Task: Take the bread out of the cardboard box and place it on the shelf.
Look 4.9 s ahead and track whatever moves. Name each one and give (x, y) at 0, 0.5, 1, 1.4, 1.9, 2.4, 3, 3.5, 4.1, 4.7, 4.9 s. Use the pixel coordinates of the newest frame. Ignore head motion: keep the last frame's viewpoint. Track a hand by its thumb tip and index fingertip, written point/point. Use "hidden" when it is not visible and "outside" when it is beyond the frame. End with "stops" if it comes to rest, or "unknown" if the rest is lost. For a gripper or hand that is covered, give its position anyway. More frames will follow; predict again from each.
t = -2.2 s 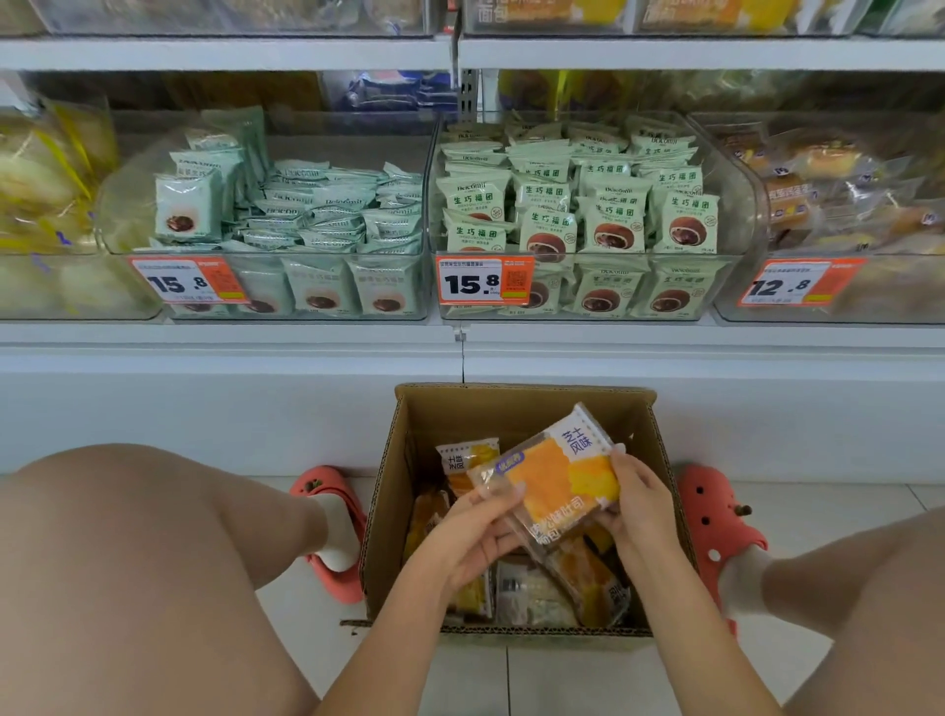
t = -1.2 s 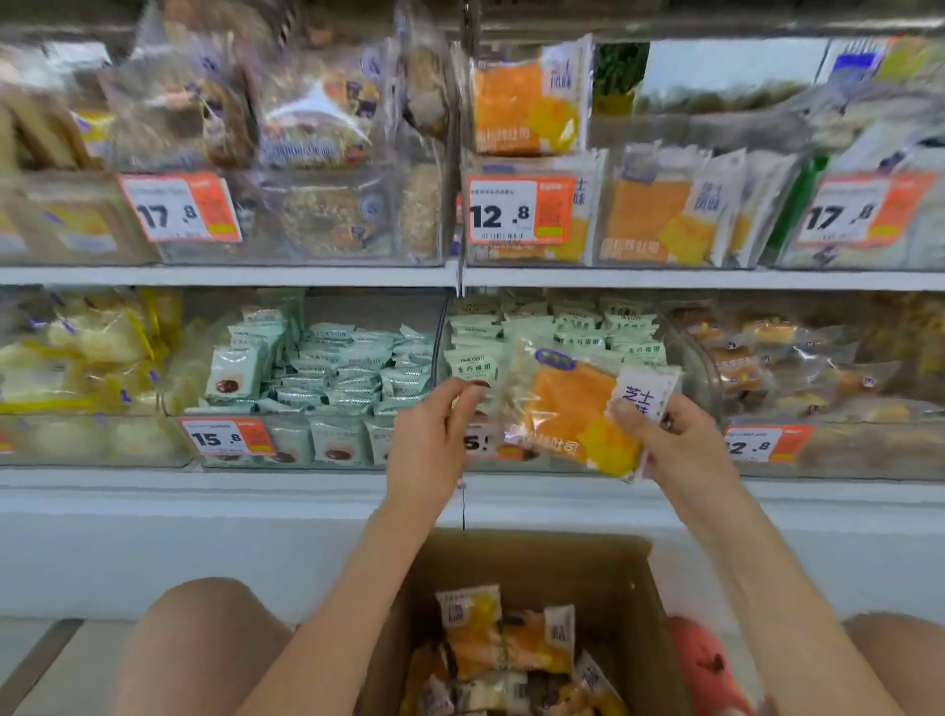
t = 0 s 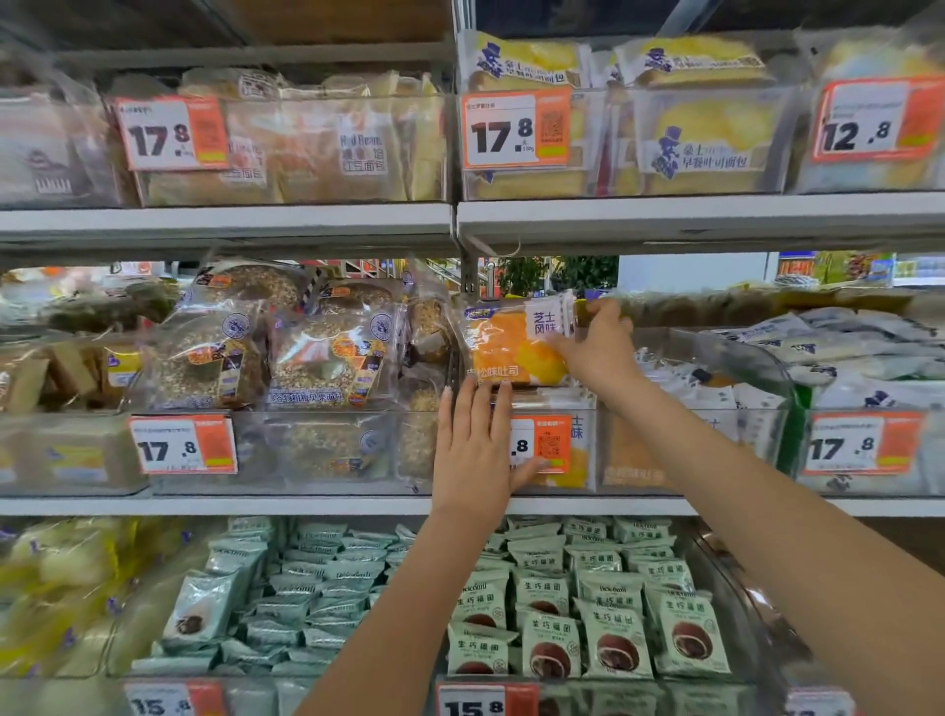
orange toast bread packet: outside outside outside outside outside outside outside (611, 336) (528, 347) stops
left hand: (541, 449)/(491, 390) outside outside outside outside outside outside (497, 442)/(465, 403) (497, 373)/(455, 329) (485, 376)/(451, 331) (484, 386)/(462, 348)
right hand: (545, 333)/(586, 311) outside outside outside outside outside outside (621, 345)/(628, 337) (541, 345)/(581, 321) (558, 354)/(580, 337) (582, 345)/(605, 325)

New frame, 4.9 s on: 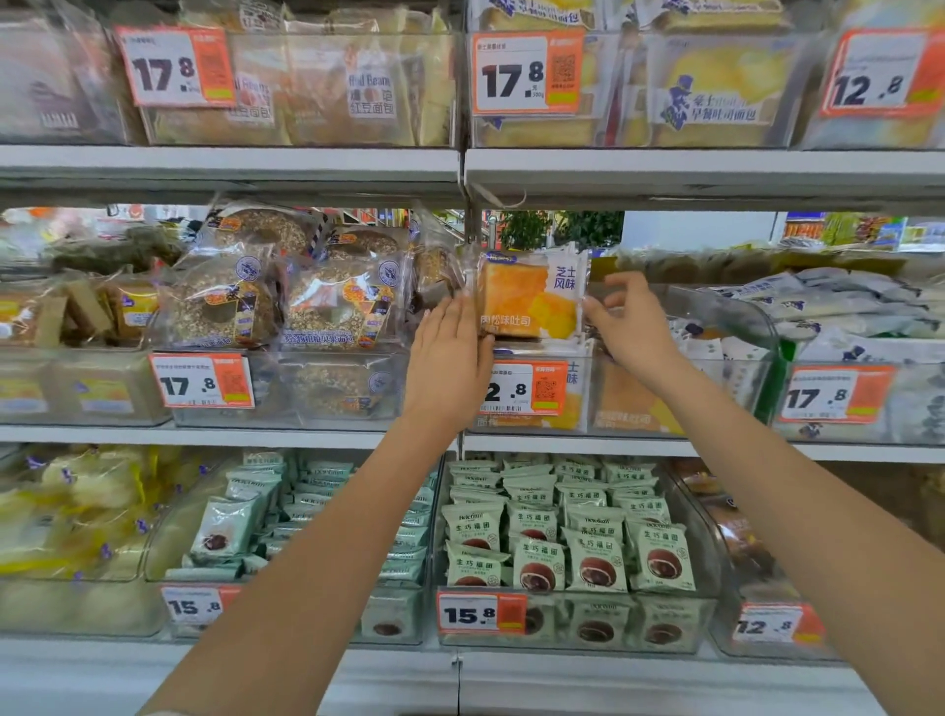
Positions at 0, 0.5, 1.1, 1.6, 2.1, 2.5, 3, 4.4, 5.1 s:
orange toast bread packet: outside outside outside outside outside outside (566, 357) (527, 296) (537, 297)
left hand: (487, 332)/(467, 296) (529, 644)/(532, 633) outside outside outside outside (487, 356)/(491, 347) (483, 292)/(480, 303) (477, 335)/(463, 279)
right hand: (581, 295)/(605, 277) (541, 580)/(538, 565) outside outside outside outside (591, 359)/(603, 338) (534, 317)/(565, 284) (557, 333)/(579, 294)

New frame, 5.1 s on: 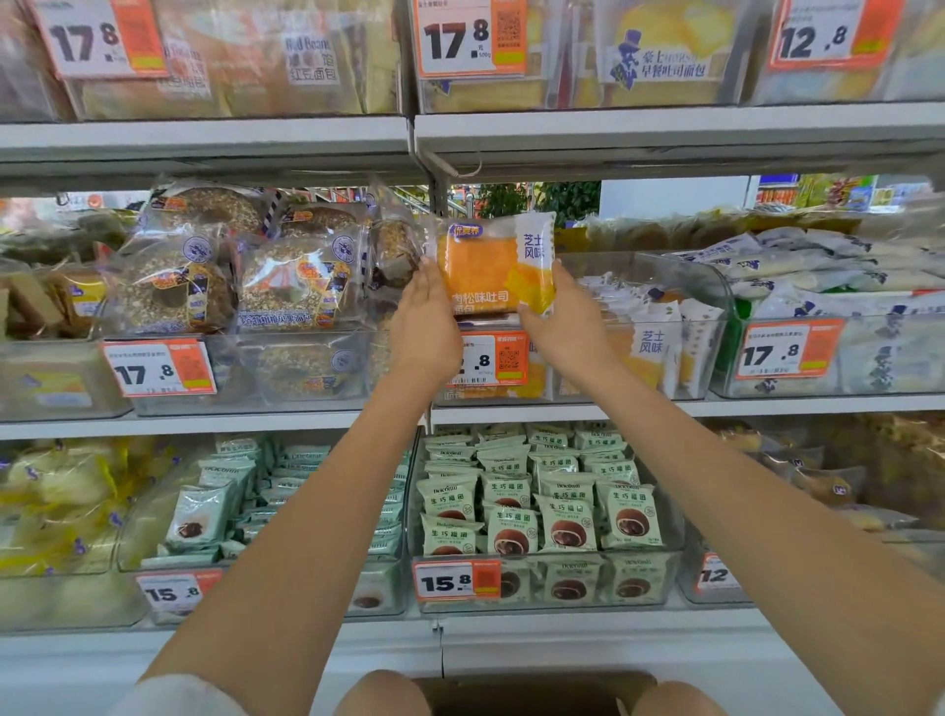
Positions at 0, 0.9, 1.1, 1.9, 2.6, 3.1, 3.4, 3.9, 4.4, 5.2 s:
orange toast bread packet: hidden hidden hidden outside outside (550, 598) (665, 289) (595, 235) (591, 252) (585, 266)
left hand: (438, 309)/(421, 253) (440, 341)/(425, 294) (512, 513)/(517, 482) outside outside (460, 527)/(480, 576) (519, 336)/(507, 282) (528, 317)/(512, 264) (529, 320)/(513, 263) (560, 494)/(575, 467)
right hand: (517, 303)/(539, 262) (509, 353)/(538, 276) (514, 502)/(494, 459) outside outside (573, 591)/(570, 568) (688, 269)/(699, 265) (588, 208)/(604, 206) (573, 255)/(601, 238) (647, 454)/(629, 439)

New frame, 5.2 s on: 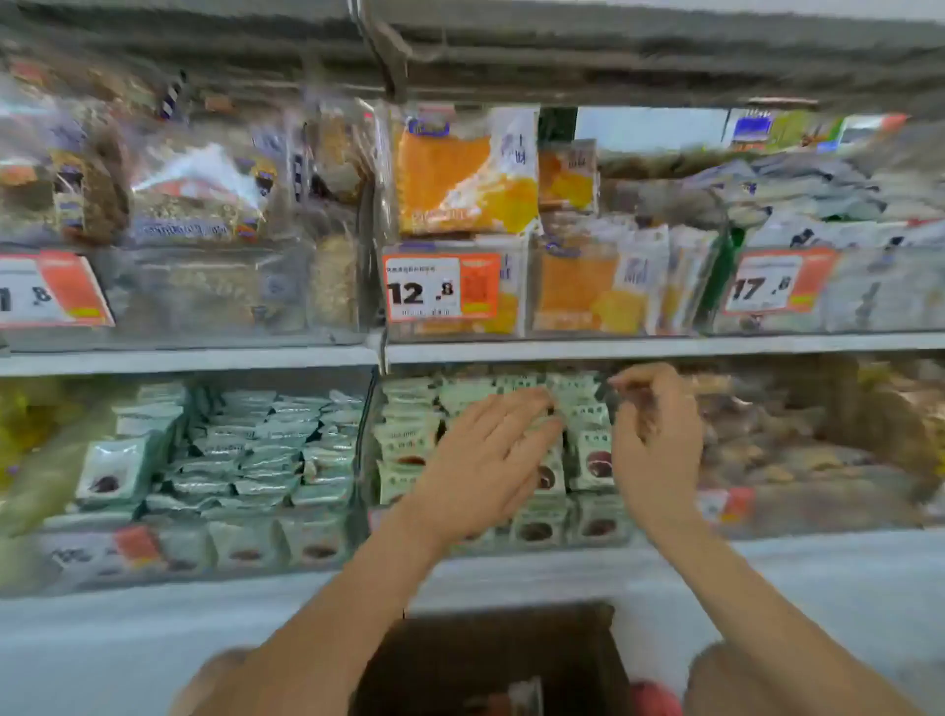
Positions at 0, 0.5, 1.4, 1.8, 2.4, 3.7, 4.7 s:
orange toast bread packet: outside outside outside outside outside (544, 519) (563, 176)
left hand: (532, 442)/(550, 413) outside outside outside outside (422, 477)/(427, 508) (528, 237)/(519, 189)
right hand: (629, 397)/(611, 381) outside outside outside outside (578, 517)/(577, 488) (567, 174)/(580, 159)

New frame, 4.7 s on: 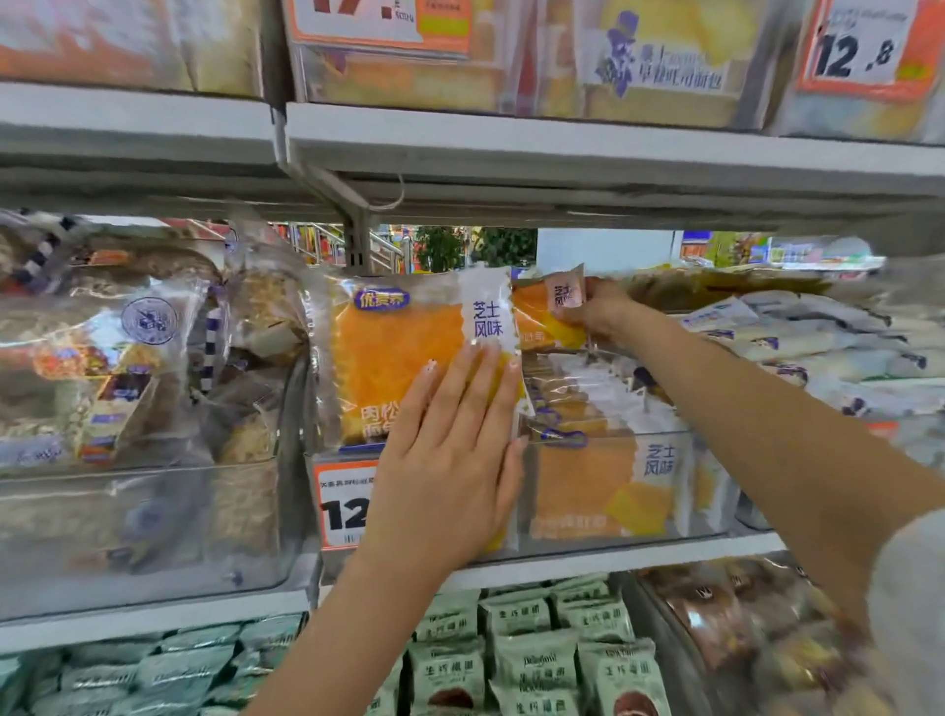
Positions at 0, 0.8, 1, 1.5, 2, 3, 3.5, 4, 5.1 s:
orange toast bread packet: (543, 312) (548, 315) (560, 322) hidden hidden hidden hidden hidden hidden
orange toast bread packet: outside outside outside outside outside outside outside outside (576, 298)
left hand: (516, 422)/(501, 356) (513, 426)/(502, 362) (530, 514)/(531, 436) outside outside outside outside outside (551, 446)/(531, 373)
right hand: (549, 311)/(561, 293) (600, 296)/(621, 279) (629, 329)/(637, 294) outside outside outside outside outside (591, 273)/(599, 264)

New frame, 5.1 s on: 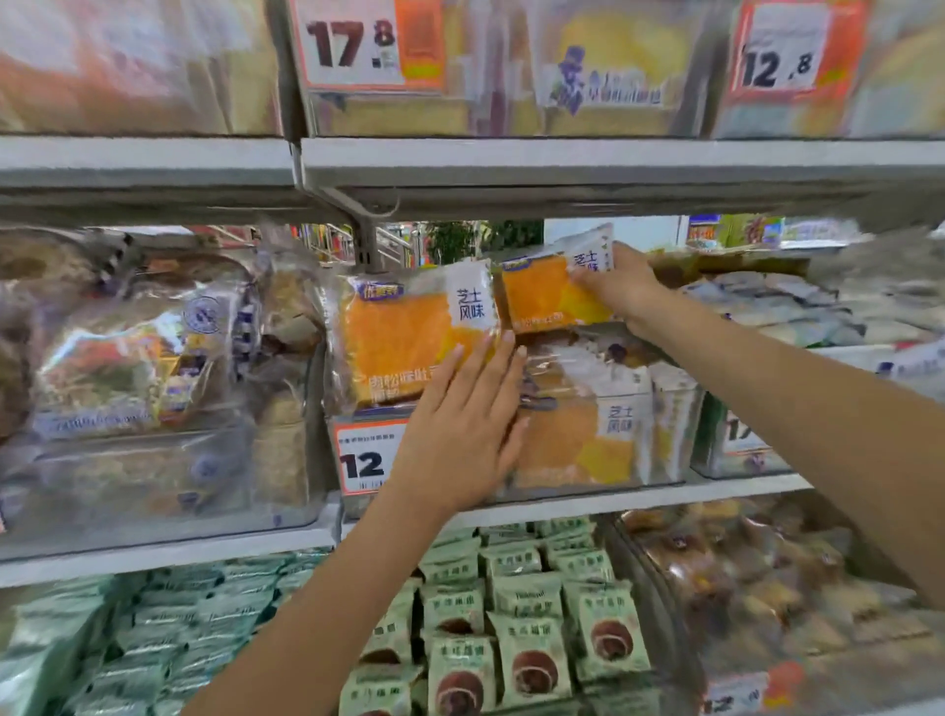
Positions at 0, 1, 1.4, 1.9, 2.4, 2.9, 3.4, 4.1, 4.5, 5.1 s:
orange toast bread packet: (555, 285) (534, 301) stops
orange toast bread packet: outside outside outside outside outside outside outside outside outside (618, 277)
left hand: (526, 408)/(510, 349) (530, 415)/(505, 370) (525, 429)/(516, 372) outside outside outside outside outside (383, 712)/outside (521, 379)/(504, 346)
right hand: (568, 262)/(576, 254) (541, 328)/(586, 279) (579, 312)/(597, 275) outside outside outside outside outside outside (635, 254)/(655, 240)

